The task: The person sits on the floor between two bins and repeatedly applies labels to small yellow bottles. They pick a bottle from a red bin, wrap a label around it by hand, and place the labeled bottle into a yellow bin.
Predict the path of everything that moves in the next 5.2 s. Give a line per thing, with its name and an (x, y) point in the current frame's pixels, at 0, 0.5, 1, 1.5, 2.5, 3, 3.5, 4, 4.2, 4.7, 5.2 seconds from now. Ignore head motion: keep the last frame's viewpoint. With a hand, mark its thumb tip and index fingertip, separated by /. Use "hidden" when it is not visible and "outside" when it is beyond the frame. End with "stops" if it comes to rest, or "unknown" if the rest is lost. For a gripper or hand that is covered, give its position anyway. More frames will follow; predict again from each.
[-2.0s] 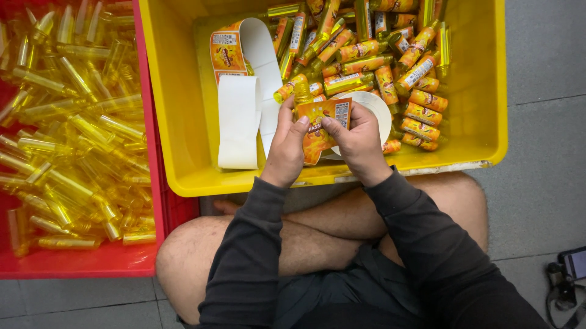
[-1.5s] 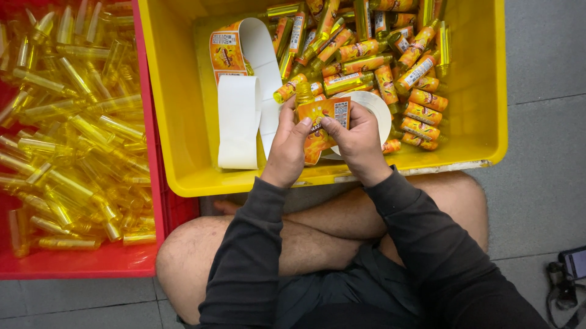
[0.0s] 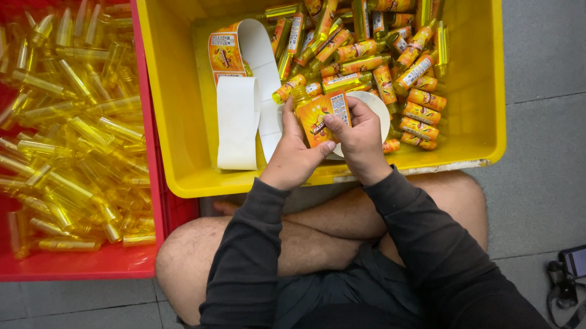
small yellow bottle: (309, 117) (309, 119) (303, 115) (293, 117) (302, 115) (305, 117) (309, 111) (303, 119) (293, 117) (301, 116) (292, 116)
orange label: (323, 118) (325, 117) (319, 119) (315, 122) (311, 119) (313, 114) (315, 114) (312, 116) (309, 122) (307, 112) (302, 122)
left hand: (331, 147)/(290, 95) (324, 133)/(295, 94) (302, 113)/(294, 90) (293, 109)/(302, 103) (310, 119)/(303, 101) (318, 131)/(304, 94) (304, 114)/(303, 94) (308, 131)/(300, 97) (294, 111)/(295, 97) (308, 122)/(298, 96) (291, 111)/(294, 98)
right hand: (325, 115)/(331, 102) (326, 113)/(332, 102) (324, 115)/(328, 102) (320, 120)/(322, 105) (324, 115)/(331, 96) (329, 112)/(336, 94) (329, 110)/(336, 92) (326, 113)/(333, 93) (316, 124)/(324, 99) (318, 118)/(325, 96) (312, 125)/(320, 101)

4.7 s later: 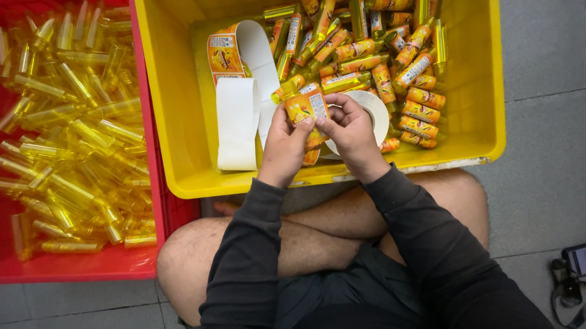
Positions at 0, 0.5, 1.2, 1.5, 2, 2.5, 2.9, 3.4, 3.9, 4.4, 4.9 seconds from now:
small yellow bottle: (300, 117) (292, 117) (289, 116) (289, 117) (288, 121) (289, 123) (295, 121) (290, 120) (306, 111) (369, 62) (369, 62)
orange label: (307, 113) (301, 124) (294, 119) (291, 121) (289, 124) (291, 126) (297, 124) (291, 122) (307, 116) (366, 63) (366, 63)
left hand: (307, 123)/(297, 98) (290, 112)/(293, 100) (301, 132)/(294, 104) (303, 134)/(299, 109) (297, 122)/(300, 119) (292, 109)/(298, 116) (301, 112)/(289, 103) (307, 128)/(292, 108) (293, 102)/(286, 98) (296, 151)/(276, 132) (241, 114)/(208, 97)
right hand: (318, 119)/(324, 97) (312, 126)/(319, 103) (323, 117)/(324, 102) (325, 115)/(325, 102) (325, 116)/(324, 104) (324, 115)/(324, 104) (324, 115)/(323, 103) (325, 113)/(325, 102) (308, 134)/(309, 109) (326, 106)/(331, 94) (321, 109)/(322, 101)

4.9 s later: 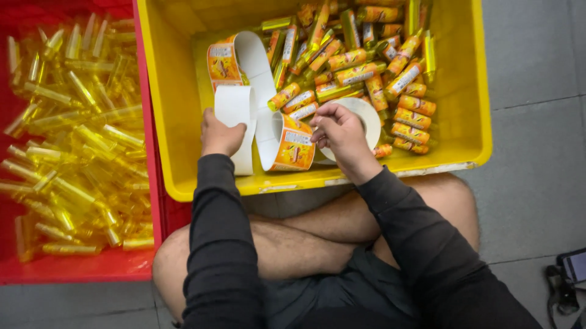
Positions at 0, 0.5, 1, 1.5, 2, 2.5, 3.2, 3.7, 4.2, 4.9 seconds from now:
strip of labels on white backing: (235, 117) (267, 110) (273, 127) (265, 123) (255, 109) (245, 119) (228, 140) (228, 144) (270, 102) (246, 103)
orange label: hidden hidden (294, 122) (256, 97) (294, 111) (295, 119) (291, 137) (295, 135) (414, 66) (346, 125)
left hand: (241, 126)/(210, 110) (263, 123)/(251, 88) (281, 174)/(271, 132) (251, 130)/(250, 118) (279, 132)/(274, 115) (290, 145)/(273, 118) (280, 151)/(281, 106) (291, 156)/(292, 110) (318, 153)/(336, 122) (333, 177)/(310, 130)
right hand: (317, 119)/(318, 112) (327, 102)/(312, 105) (307, 142)/(312, 117) (296, 146)/(305, 112) (299, 137)/(323, 94) (290, 141)/(298, 114) (294, 142)/(286, 131) (308, 139)/(295, 132) (444, 62)/(430, 72) (339, 145)/(350, 117)

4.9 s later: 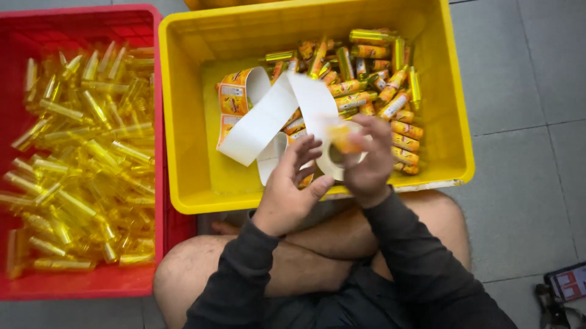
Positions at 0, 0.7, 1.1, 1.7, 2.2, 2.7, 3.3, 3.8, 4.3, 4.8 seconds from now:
orange label: (346, 136) (133, 186) (97, 184) (269, 142) (328, 129) (324, 128) (321, 132) (312, 139) (374, 123) (312, 147)
small yellow bottle: hidden hidden hidden (122, 150) (289, 128) (285, 128) (287, 125) (273, 127) (262, 126) (284, 131)
left hand: (335, 180)/(314, 142) (118, 213)/(91, 185) (103, 185)/(82, 186) (132, 162)/(108, 141) (295, 139)/(285, 117) (286, 134)/(285, 116) (284, 132)/(285, 113) (268, 132)/(263, 114) (255, 129)/(254, 105) (266, 133)/(278, 112)
right hand: (340, 153)/(349, 130) (141, 183)/(157, 187) (104, 176)/(108, 181) (269, 143)/(270, 137) (328, 131)/(329, 121) (326, 132)/(327, 121) (324, 131)/(325, 122) (315, 147)/(318, 134) (373, 135)/(383, 117) (317, 148)/(318, 136)

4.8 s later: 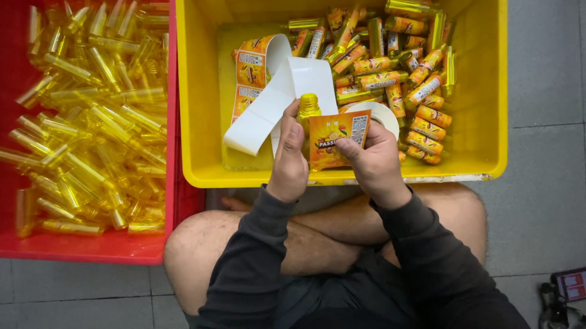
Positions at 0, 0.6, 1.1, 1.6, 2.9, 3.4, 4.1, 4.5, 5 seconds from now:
orange label: (338, 141) (353, 154) (350, 156) (338, 152) (334, 150) (345, 145) (340, 149) (343, 148) (342, 143)
small yellow bottle: (309, 123) (318, 129) (310, 134) (310, 137) (313, 141) (323, 143) (323, 143) (326, 143) (327, 137)
left hand: (290, 126)/(304, 99) (296, 129)/(314, 103) (278, 129)/(319, 114) (272, 130)/(316, 114) (277, 139)/(319, 119) (357, 184)/(335, 119) (320, 143)/(332, 126) (336, 153)/(336, 121) (316, 132)/(329, 113)
right hand: (344, 143)/(346, 129) (351, 176)/(369, 146) (354, 163)/(358, 145) (341, 157)/(343, 144) (337, 153)/(338, 139) (367, 124)/(358, 143) (356, 131)/(348, 146) (357, 129)/(351, 149) (359, 124)/(353, 141)

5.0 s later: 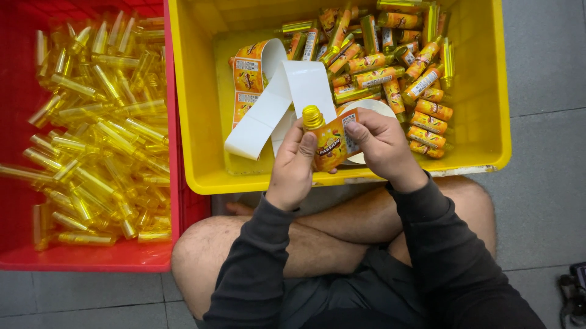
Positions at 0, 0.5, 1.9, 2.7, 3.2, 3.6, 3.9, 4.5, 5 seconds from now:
orange label: (335, 143) (334, 144) (322, 142) (319, 142) (311, 135) (311, 133) (304, 133) (295, 136) (297, 129)
small yellow bottle: (320, 138) (323, 142) (313, 138) (313, 139) (305, 135) (305, 135) (297, 134) (292, 136) (293, 130)
left hand: (307, 133)/(320, 114) (338, 169)/(327, 120) (325, 158)/(312, 123) (319, 139)/(314, 118) (327, 158)/(297, 113) (325, 149)/(295, 110) (318, 147)/(292, 110) (309, 147)/(290, 112) (311, 139)/(287, 105)
right hand: (350, 123)/(346, 140) (347, 124)/(346, 146) (335, 134)/(340, 152) (327, 139)/(335, 153) (328, 141)/(331, 148) (330, 138)/(330, 147) (326, 144)/(326, 151) (317, 153)/(319, 158) (320, 149)/(322, 156)

